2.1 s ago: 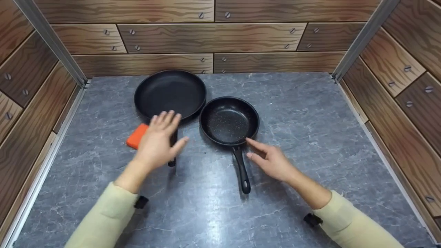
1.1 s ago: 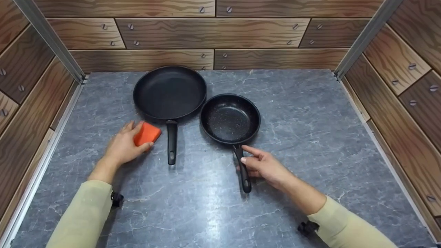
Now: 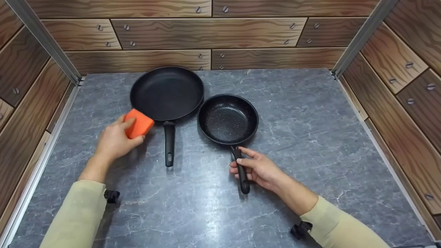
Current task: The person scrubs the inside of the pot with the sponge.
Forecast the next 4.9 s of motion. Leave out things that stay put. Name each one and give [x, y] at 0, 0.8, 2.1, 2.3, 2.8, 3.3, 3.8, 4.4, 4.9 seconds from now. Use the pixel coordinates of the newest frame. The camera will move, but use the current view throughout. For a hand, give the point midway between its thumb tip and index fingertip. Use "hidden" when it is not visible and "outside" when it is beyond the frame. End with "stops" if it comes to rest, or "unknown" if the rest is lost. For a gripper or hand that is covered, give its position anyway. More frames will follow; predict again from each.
orange sponge: [139, 124] [203, 113] [217, 131] [220, 133] [224, 134] [225, 135] [228, 136] [230, 136] [235, 137]
left hand: [148, 129] [208, 121] [220, 140] [225, 140] [225, 142] [228, 142] [231, 143] [234, 143] [241, 140]

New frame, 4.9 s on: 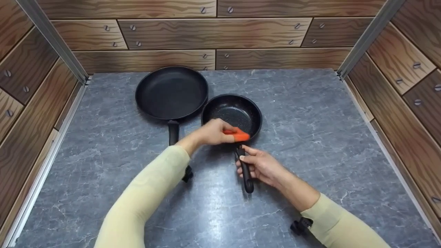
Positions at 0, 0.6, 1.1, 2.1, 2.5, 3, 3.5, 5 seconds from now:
orange sponge: [238, 136] [245, 135] [253, 130] [252, 119] [251, 118] [248, 115] [244, 110] [223, 106]
left hand: [245, 140] [251, 139] [259, 133] [259, 127] [258, 126] [256, 124] [250, 118] [228, 114]

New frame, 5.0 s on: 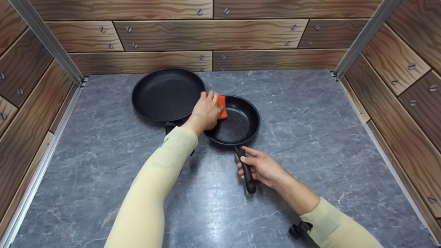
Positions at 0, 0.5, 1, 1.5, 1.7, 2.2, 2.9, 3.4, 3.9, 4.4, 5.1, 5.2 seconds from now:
orange sponge: [220, 107] [217, 110] [215, 113] [213, 117] [213, 120] [214, 127] [217, 134] [221, 138] [225, 139] [230, 137] [238, 133] [239, 132]
left hand: [225, 116] [220, 118] [217, 122] [217, 126] [217, 128] [218, 132] [223, 138] [228, 141] [233, 143] [239, 142] [245, 139] [248, 138]

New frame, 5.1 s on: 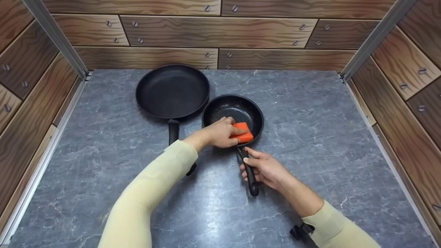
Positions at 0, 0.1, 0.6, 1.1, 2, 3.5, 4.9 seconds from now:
orange sponge: [241, 133] [243, 131] [246, 125] [246, 121] [238, 112] [228, 121] [242, 129]
left hand: [249, 139] [251, 138] [254, 133] [253, 130] [246, 121] [235, 132] [249, 138]

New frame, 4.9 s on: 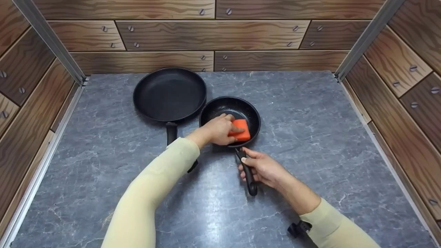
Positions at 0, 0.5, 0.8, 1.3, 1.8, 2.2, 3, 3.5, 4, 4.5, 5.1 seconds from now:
orange sponge: [240, 130] [242, 126] [243, 124] [242, 119] [239, 116] [234, 113] [229, 115] [228, 119] [229, 125] [231, 130] [233, 133]
left hand: [247, 138] [250, 134] [251, 132] [249, 128] [246, 125] [241, 122] [234, 124] [235, 129] [236, 134] [237, 138] [240, 139]

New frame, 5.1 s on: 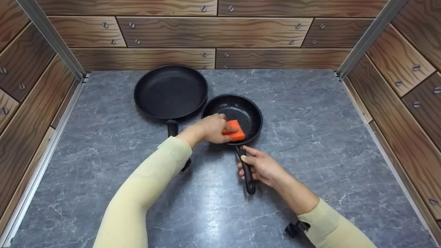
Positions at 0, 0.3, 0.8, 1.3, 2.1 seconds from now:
orange sponge: [234, 131] [236, 132] [233, 122] [184, 112] [137, 132]
left hand: [241, 138] [243, 138] [240, 129] [195, 120] [150, 138]

